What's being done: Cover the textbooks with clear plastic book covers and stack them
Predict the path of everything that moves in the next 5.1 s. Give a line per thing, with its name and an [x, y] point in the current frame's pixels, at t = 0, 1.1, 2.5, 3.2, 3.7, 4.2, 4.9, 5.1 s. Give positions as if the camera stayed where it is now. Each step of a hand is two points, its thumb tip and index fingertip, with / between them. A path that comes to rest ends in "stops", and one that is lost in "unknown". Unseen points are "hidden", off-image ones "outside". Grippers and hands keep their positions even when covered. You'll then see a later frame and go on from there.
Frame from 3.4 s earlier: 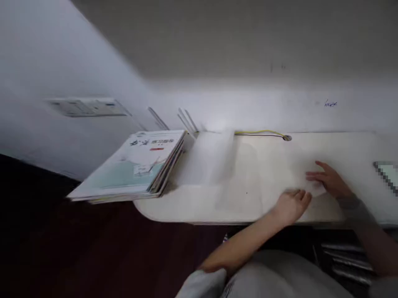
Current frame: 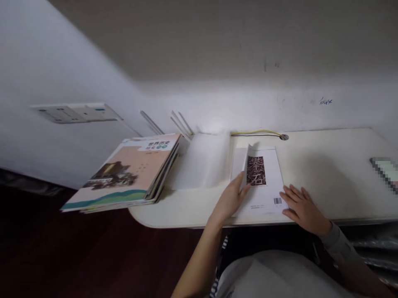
white and green calligraphy textbook: [256, 180] [269, 179] [277, 179] [278, 178] [277, 177] [279, 177] [283, 177] [282, 177]
clear plastic book cover: [292, 178] [312, 174] [326, 175] [325, 175] [325, 173] [325, 173] [304, 177] [299, 176]
left hand: [246, 185]/[245, 172] [313, 197]/[305, 179] [322, 205]/[316, 182] [317, 200]/[308, 173] [319, 198]/[311, 173] [322, 198]/[313, 174] [277, 170]/[271, 155] [249, 173]/[242, 161]
right hand: [285, 210]/[279, 195] [325, 194]/[320, 178] [324, 190]/[320, 180] [326, 192]/[325, 182] [325, 193]/[324, 182] [325, 193]/[324, 182] [318, 188]/[314, 176] [310, 189]/[305, 178]

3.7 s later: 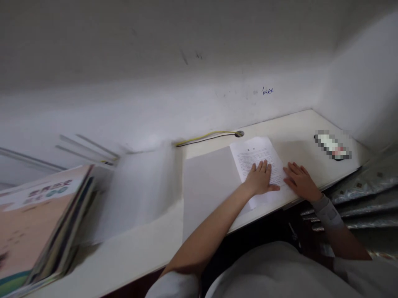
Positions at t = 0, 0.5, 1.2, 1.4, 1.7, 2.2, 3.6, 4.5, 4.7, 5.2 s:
white and green calligraphy textbook: [235, 181] [237, 181] [241, 178] [242, 179] [250, 176] [249, 176] [251, 179] stops
clear plastic book cover: [277, 164] [277, 163] [259, 173] [255, 174] [257, 173] [254, 174] [252, 177] stops
left hand: [280, 187]/[270, 165] [282, 187]/[273, 165] [234, 174]/[226, 159] [205, 186]/[195, 174] [188, 181]/[186, 173] [202, 211]/[212, 193] [197, 209]/[201, 194] stops
right hand: [286, 180]/[283, 169] [286, 180]/[283, 170] [279, 178]/[274, 167] [272, 181]/[266, 171] [272, 182]/[267, 171] [271, 182]/[266, 173] [276, 180]/[274, 170] [267, 177]/[262, 154] [268, 175]/[264, 153] [273, 180]/[269, 168]

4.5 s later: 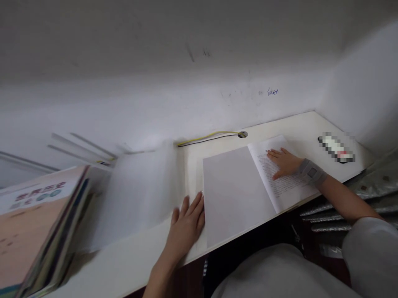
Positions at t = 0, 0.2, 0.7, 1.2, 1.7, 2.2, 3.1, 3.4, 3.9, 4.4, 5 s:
white and green calligraphy textbook: [258, 182] [258, 182] [258, 181] [258, 180] [260, 181] [261, 179] [254, 182] [267, 176] [255, 181] [285, 167] [275, 167]
clear plastic book cover: [261, 181] [262, 181] [262, 182] [256, 190] stops
left hand: [201, 212]/[205, 197] [202, 212]/[205, 197] [202, 211]/[205, 196] [207, 197]/[211, 195] [222, 193]/[216, 175] [285, 168]/[291, 168] [206, 194]/[206, 189] [204, 188]/[206, 192] [219, 159]/[217, 169] [271, 150]/[274, 153] [263, 187]/[257, 175]
right hand: [272, 178]/[266, 155] [273, 177]/[268, 154] [279, 182]/[274, 169] [264, 197]/[260, 185] [263, 197]/[258, 186] [282, 159]/[274, 159] [285, 166]/[281, 159] [283, 179]/[279, 172] [276, 192]/[267, 183] [294, 173]/[286, 167] [300, 164]/[296, 159]

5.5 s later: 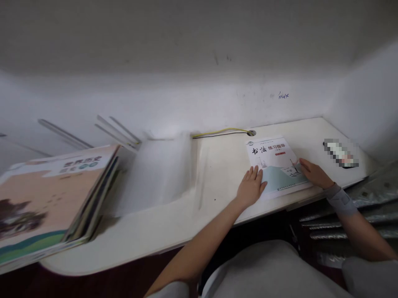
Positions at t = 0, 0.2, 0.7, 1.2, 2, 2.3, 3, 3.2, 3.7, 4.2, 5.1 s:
white and green calligraphy textbook: [277, 166] [278, 166] [276, 168] [271, 170] [268, 172] [268, 174] [268, 175] [268, 174] [268, 174] stops
clear plastic book cover: [233, 174] [233, 174] [233, 174] [225, 177] [219, 180] [217, 180] [220, 186] [220, 183] [218, 181] [215, 182] [208, 186]
left hand: [266, 183]/[261, 171] [267, 184]/[263, 172] [262, 173]/[263, 183] [233, 193]/[225, 175] [233, 191]/[226, 177] [233, 191]/[225, 177] [237, 171]/[227, 159] [232, 169]/[228, 162] [223, 162]/[227, 162] [223, 162]/[228, 160] [238, 171]/[227, 158]
right hand: [301, 167]/[295, 163] [301, 164]/[296, 158] [267, 180]/[258, 165] [247, 190]/[241, 176] [240, 177]/[238, 160] [238, 182]/[239, 165] [240, 173]/[238, 163] [238, 172]/[235, 161] [238, 176]/[235, 162] [237, 176]/[232, 163] [230, 164]/[226, 156]

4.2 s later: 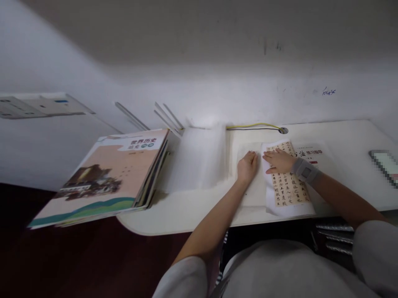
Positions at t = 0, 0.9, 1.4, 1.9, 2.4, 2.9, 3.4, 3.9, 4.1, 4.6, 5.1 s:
clear plastic book cover: [256, 178] [251, 182] [253, 184] [255, 184] [262, 188] [293, 183] [293, 183] [293, 183] [293, 183] [299, 189] [302, 192]
left hand: [256, 157]/[259, 155] [268, 167]/[258, 153] [268, 168]/[260, 152] [268, 166]/[261, 152] [286, 179]/[280, 162] [279, 186]/[271, 166] [277, 187]/[270, 164] [282, 186]/[271, 163] [277, 186]/[267, 164] [277, 201]/[271, 179] [277, 199]/[270, 178]
right hand: [267, 172]/[262, 158] [261, 159]/[257, 150] [261, 162]/[256, 151] [278, 222]/[269, 197] [292, 148]/[287, 140] [284, 161]/[282, 146] [283, 163]/[281, 149] [281, 167]/[278, 152] [280, 172]/[277, 154] [280, 176]/[278, 159] [280, 184]/[276, 163]

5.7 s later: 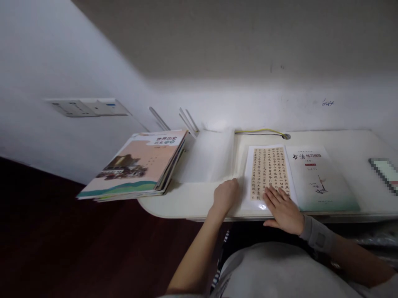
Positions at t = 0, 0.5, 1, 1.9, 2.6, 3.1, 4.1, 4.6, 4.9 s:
white and green calligraphy textbook: [292, 178] [293, 178] [315, 174] [294, 186] [287, 186] stops
clear plastic book cover: [291, 178] [301, 186] [342, 177] [311, 177] [305, 172] [300, 171] [296, 168] [299, 162] [301, 162]
left hand: [234, 185]/[235, 188] [239, 177]/[233, 182] [288, 163]/[289, 156] [272, 178]/[269, 162] [291, 206]/[289, 182] unknown
right hand: [264, 225]/[262, 197] [271, 217]/[266, 196] [346, 188]/[338, 194] [323, 169]/[322, 168] [312, 165]/[313, 165] [301, 154]/[303, 162] [309, 165]/[315, 164] [309, 164]/[315, 165] [311, 166]/[315, 162]

